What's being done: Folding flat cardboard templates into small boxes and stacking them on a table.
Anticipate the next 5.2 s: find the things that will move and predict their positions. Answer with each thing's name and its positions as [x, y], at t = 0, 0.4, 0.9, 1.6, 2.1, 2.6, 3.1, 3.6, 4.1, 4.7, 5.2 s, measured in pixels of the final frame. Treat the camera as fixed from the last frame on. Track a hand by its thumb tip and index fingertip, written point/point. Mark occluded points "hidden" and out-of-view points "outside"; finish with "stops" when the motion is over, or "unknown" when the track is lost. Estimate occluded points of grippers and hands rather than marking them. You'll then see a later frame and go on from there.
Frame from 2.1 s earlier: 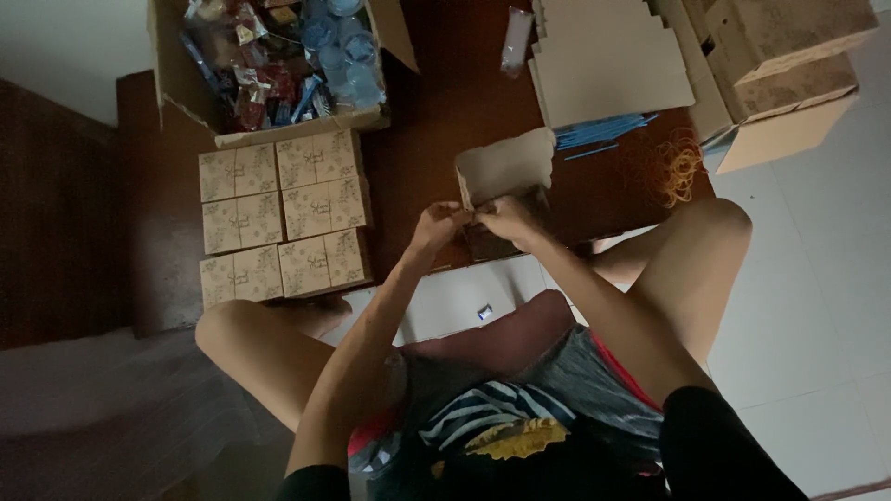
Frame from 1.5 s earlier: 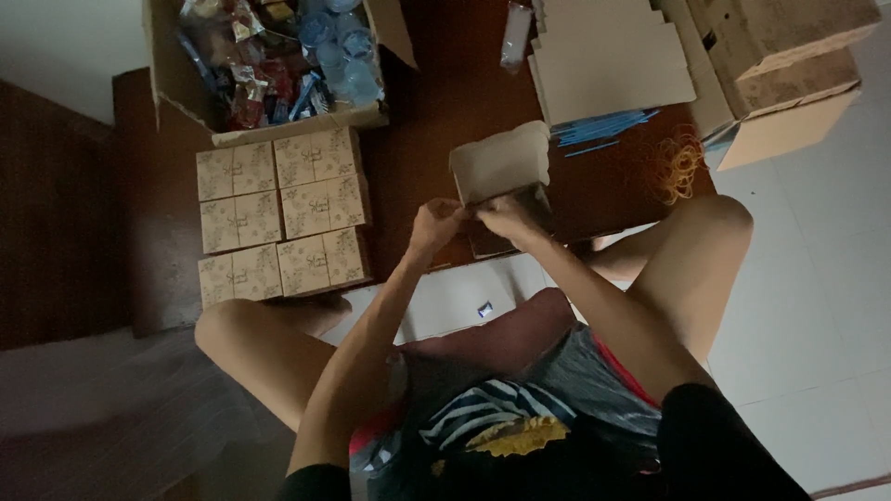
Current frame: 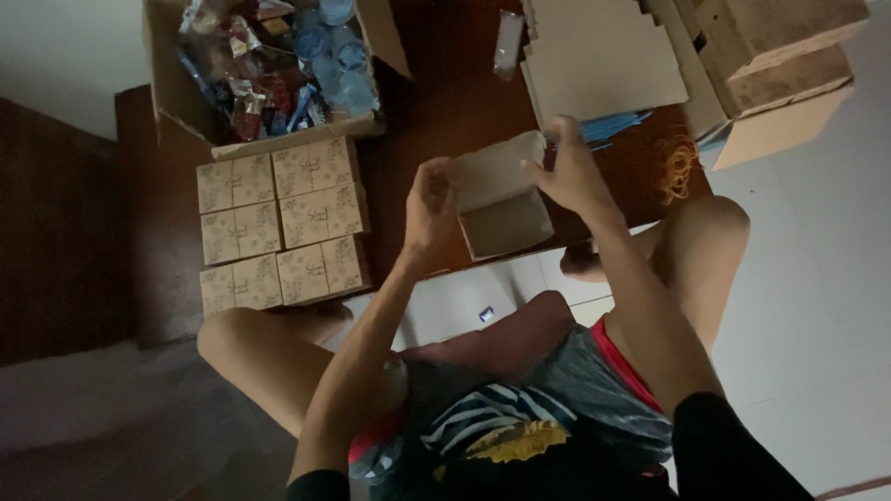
small brown cardboard box with hinged lid: [500, 200] [487, 205] [484, 209] [478, 218] [462, 223] [446, 224] [481, 214] [476, 211] stops
left hand: [455, 189]/[449, 161] [429, 187]/[434, 173] [437, 186]/[440, 173] [449, 190]/[446, 180] [458, 195]/[457, 186] [457, 194]/[459, 186] [431, 187]/[434, 178] [426, 175]/[432, 175] [428, 183]/[423, 176] [445, 188]/[436, 183] [433, 188]/[435, 180]
right hand: [531, 159]/[551, 124] [534, 150]/[528, 141] [525, 166]/[521, 147] [501, 184]/[492, 175] [493, 189]/[490, 182] [493, 190]/[488, 185] [525, 176]/[517, 163] [521, 162]/[520, 157] [509, 159]/[516, 161] [509, 165]/[520, 166] [511, 168]/[515, 154]

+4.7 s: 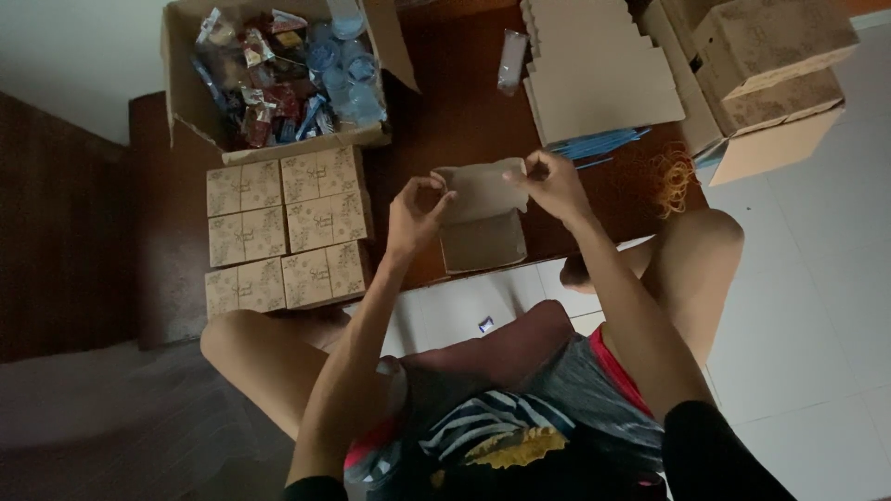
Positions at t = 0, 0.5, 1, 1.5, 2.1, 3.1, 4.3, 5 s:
small brown cardboard box with hinged lid: [480, 216] [479, 216] [464, 223] [447, 231] [446, 232] [444, 229] [491, 218] [491, 228]
left hand: [451, 196]/[442, 191] [439, 196]/[441, 188] [468, 215]/[465, 173] [474, 194]/[471, 189] [468, 194]/[469, 187] [468, 199]/[466, 187] [438, 208]/[449, 189] [444, 211]/[449, 202]
right hand: [513, 175]/[523, 176] [515, 178]/[519, 165] [496, 198]/[491, 183] [475, 199]/[470, 195] [480, 198]/[470, 199] [480, 194]/[476, 188] [528, 168]/[527, 162] [472, 201]/[467, 196]

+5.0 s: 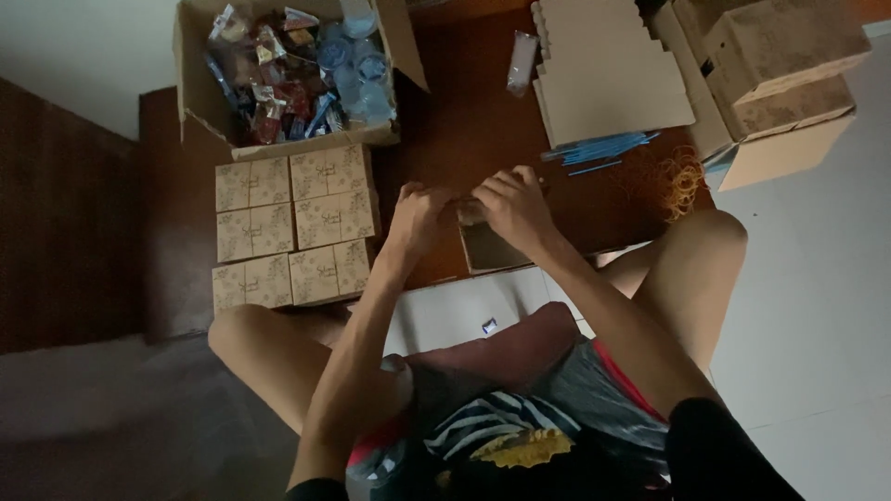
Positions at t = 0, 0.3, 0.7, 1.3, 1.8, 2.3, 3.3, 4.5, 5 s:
small brown cardboard box with hinged lid: [500, 228] [501, 227] [501, 227] [509, 219] [506, 213] [503, 215] [502, 221] [441, 225] [437, 215]
left hand: [453, 211]/[458, 202] [446, 219]/[448, 225] [454, 211]/[453, 211] [472, 217]/[461, 195] [458, 208]/[466, 182] [451, 199]/[459, 170] [457, 204]/[456, 193] [470, 206]/[473, 217] [473, 205]/[474, 212]
right hand: [482, 202]/[476, 196] [477, 202]/[478, 197] [480, 202]/[481, 197] [532, 185]/[536, 159] [537, 180]/[557, 164] [543, 178]/[538, 146] [540, 180]/[538, 171] [480, 219]/[489, 211] [478, 215]/[488, 200]

